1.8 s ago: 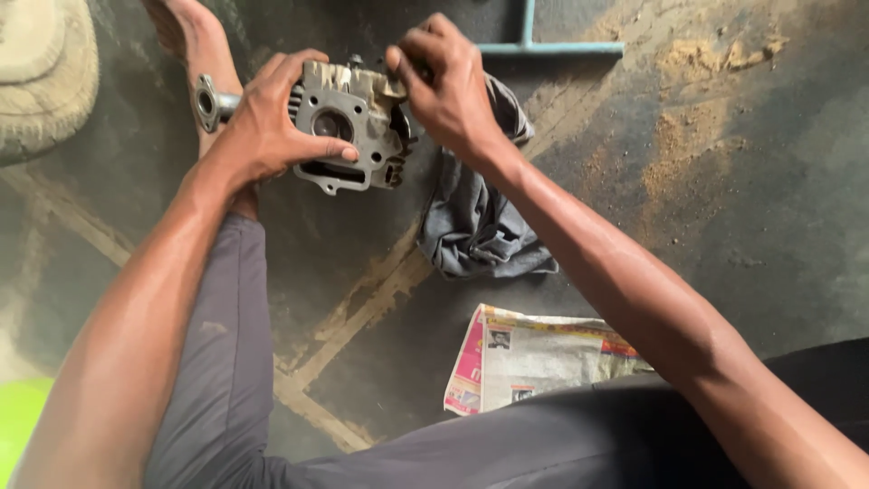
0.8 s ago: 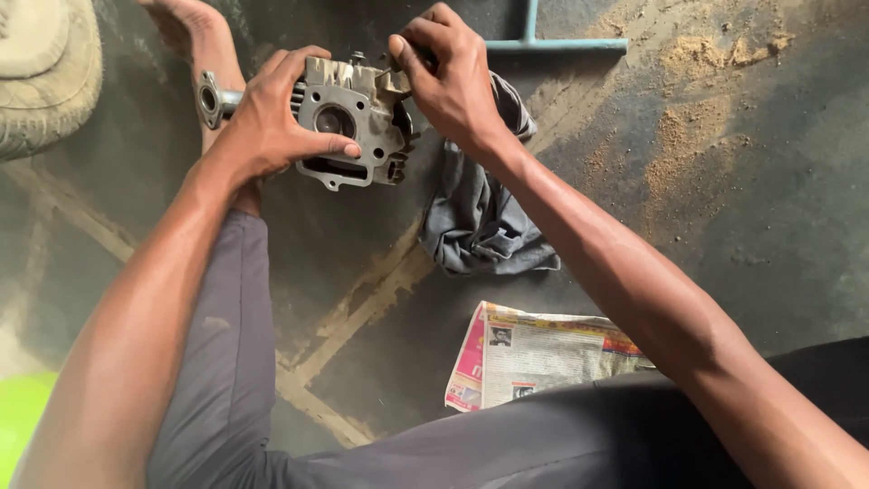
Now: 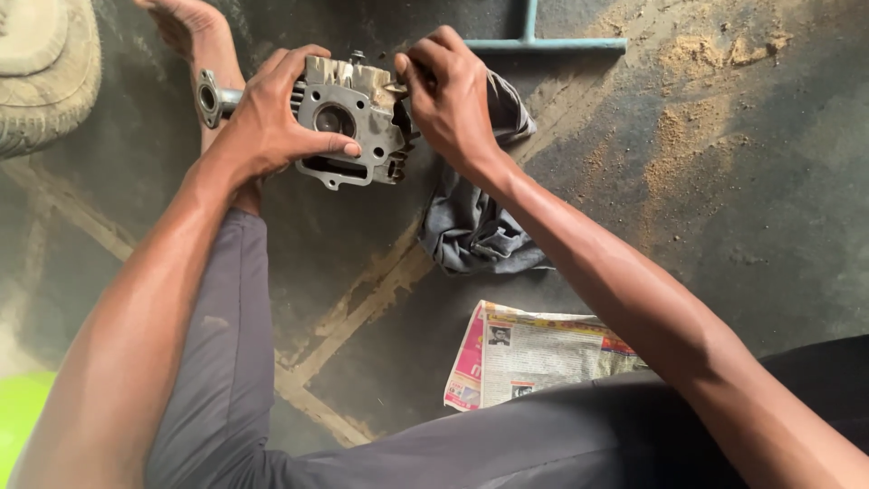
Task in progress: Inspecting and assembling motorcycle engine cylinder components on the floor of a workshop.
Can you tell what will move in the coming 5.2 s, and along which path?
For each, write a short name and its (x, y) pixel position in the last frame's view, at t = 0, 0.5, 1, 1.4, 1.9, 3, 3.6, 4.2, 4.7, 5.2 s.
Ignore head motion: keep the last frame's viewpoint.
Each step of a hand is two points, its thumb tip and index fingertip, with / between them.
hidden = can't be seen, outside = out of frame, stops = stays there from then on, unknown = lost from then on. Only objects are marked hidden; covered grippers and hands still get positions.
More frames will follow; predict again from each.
right hand: (398, 56)/(408, 60) (413, 89)/(421, 80) (412, 89)/(417, 82) (412, 87)/(417, 79) (399, 98)/(400, 83) (401, 102)/(406, 96) (401, 101)/(404, 92) stops

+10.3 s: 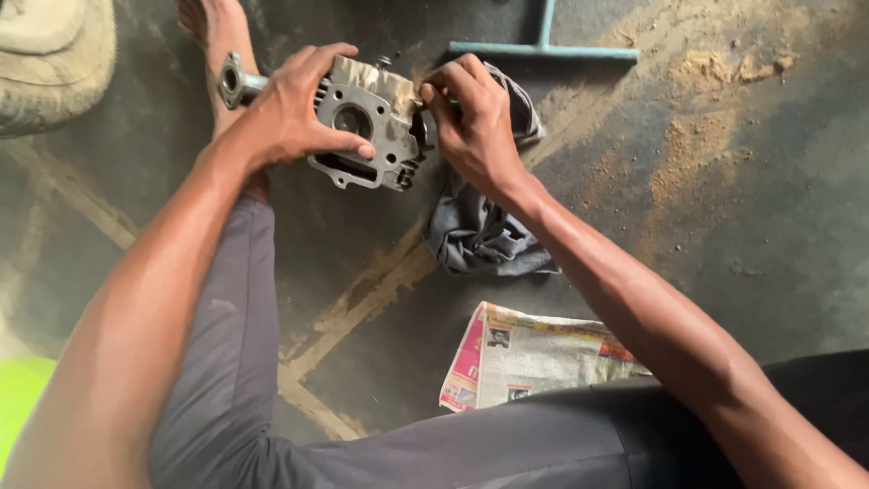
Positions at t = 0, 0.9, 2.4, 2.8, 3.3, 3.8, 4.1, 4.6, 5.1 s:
metal engine cylinder head: (360, 124) (354, 134) (346, 163) (336, 157) (345, 160) (304, 166) (312, 162) (305, 169) (302, 177)
small green screwdriver: (443, 101) hidden (500, 50) stops
grey cloth rag: (489, 225) (489, 225) (481, 136) (467, 143) (429, 162) (314, 135) (448, 212) (332, 172) (284, 174)
left hand: (366, 156)/(351, 49) (368, 154)/(341, 38) (355, 163)/(340, 57) (351, 156)/(330, 41) (360, 161)/(345, 62) (355, 156)/(327, 58) (357, 152)/(325, 55) (358, 151)/(319, 46) (345, 152)/(308, 51)
right hand: (425, 88)/(433, 87) (487, 58)/(505, 67) (526, 105)/(513, 95) (574, 12)/(574, 4) (477, 110)/(480, 87) (399, 127)/(368, 84) (468, 162)/(469, 153) (408, 124)/(378, 77) (383, 145)/(364, 89)

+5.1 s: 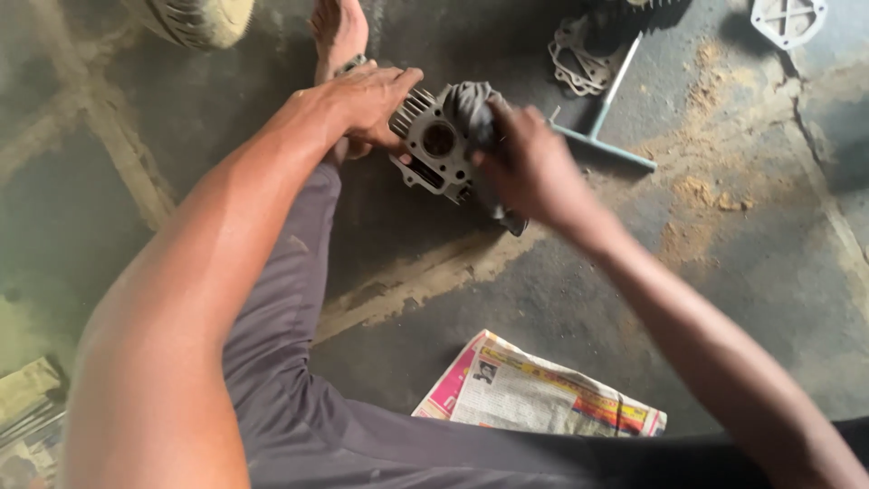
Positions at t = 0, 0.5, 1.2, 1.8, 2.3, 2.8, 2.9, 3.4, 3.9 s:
metal engine cylinder head: (440, 143) (449, 144) (458, 161) (465, 160) (444, 195) (461, 380) stops
grey cloth rag: (478, 122) (504, 181) (554, 269) (802, 109) outside outside outside hidden outside
left hand: (404, 161)/(416, 75) (414, 159)/(422, 100) (423, 162)/(421, 103) (440, 166)/(437, 84) (430, 180)/(420, 122) (357, 273)/(329, 167) (348, 284)/(325, 218) (333, 370)/(311, 301) (445, 321)/(465, 250)
right hand: (477, 158)/(482, 114) (440, 212)/(425, 176) (500, 235)/(494, 234) outside outside unknown

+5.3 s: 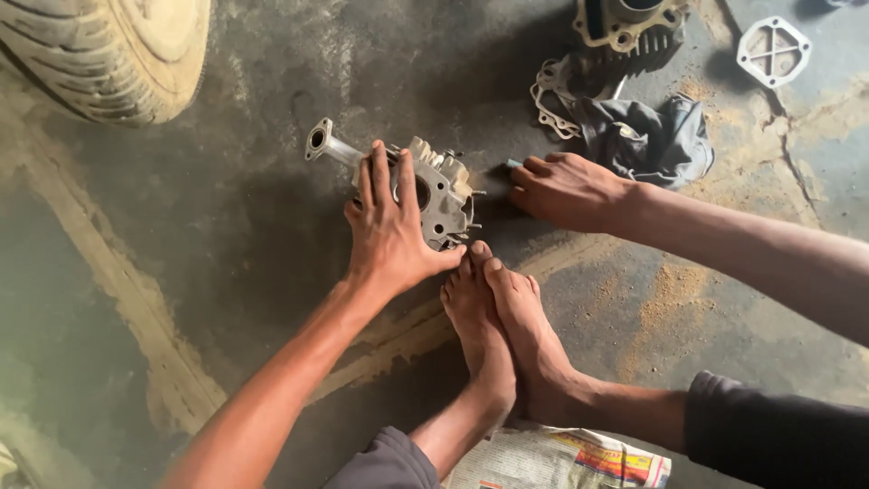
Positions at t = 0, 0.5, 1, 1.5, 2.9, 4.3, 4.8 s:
metal engine cylinder head: (421, 198) (423, 201) (430, 178) (441, 144) (455, 151) (438, 165) (436, 177)
small green screwdriver: hidden (593, 236) (577, 238) (580, 255) (604, 260) (589, 246) (561, 219)
left hand: (461, 253)/(400, 149) (449, 243)/(402, 173) (459, 225)/(421, 156) (449, 190)/(424, 168) (472, 234)/(466, 152) (447, 254)/(462, 148) (450, 251)/(465, 146)
right hand: (532, 208)/(524, 195) (617, 245)/(587, 223) (575, 246)/(555, 230) (580, 262)/(571, 252) (596, 270)/(591, 271) (575, 257)/(571, 258) (491, 170)/(473, 160)

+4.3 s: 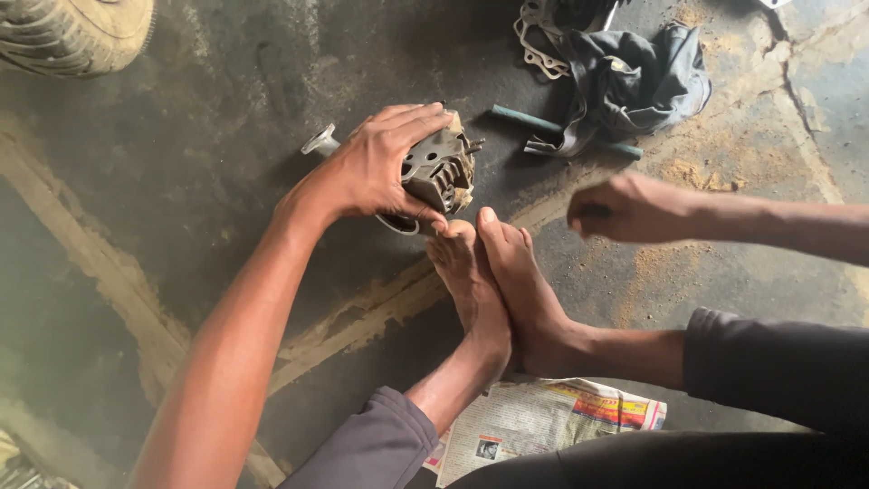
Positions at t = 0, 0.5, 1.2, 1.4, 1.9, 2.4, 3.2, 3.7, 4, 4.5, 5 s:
metal engine cylinder head: (424, 167) (431, 165) (436, 135) (429, 128) (435, 120) (431, 125) (425, 146) (419, 155) (419, 128) stops
small green screwdriver: (592, 213) (560, 187) (515, 151) (502, 140) (501, 143) (497, 143) (539, 172) (529, 218) (514, 154) (499, 133) (500, 135)
left hand: (441, 235)/(449, 114) (444, 231)/(453, 112) (469, 148)/(444, 88) (466, 122)/(436, 73) (456, 114)/(420, 65) (423, 149)/(405, 146) (402, 146)/(393, 119) (383, 144)/(401, 92) (385, 125)/(387, 61) (384, 119)/(385, 58) (385, 117)/(387, 57)
right hand: (577, 225)/(572, 226) (481, 135)/(461, 125) (484, 67)/(467, 123) (478, 69)/(464, 116) (478, 68)/(459, 120) (477, 74)/(462, 127) (535, 177)/(539, 165) (520, 233)/(524, 218) (501, 173)/(502, 149) (491, 130)/(494, 128) (505, 124)/(505, 119)

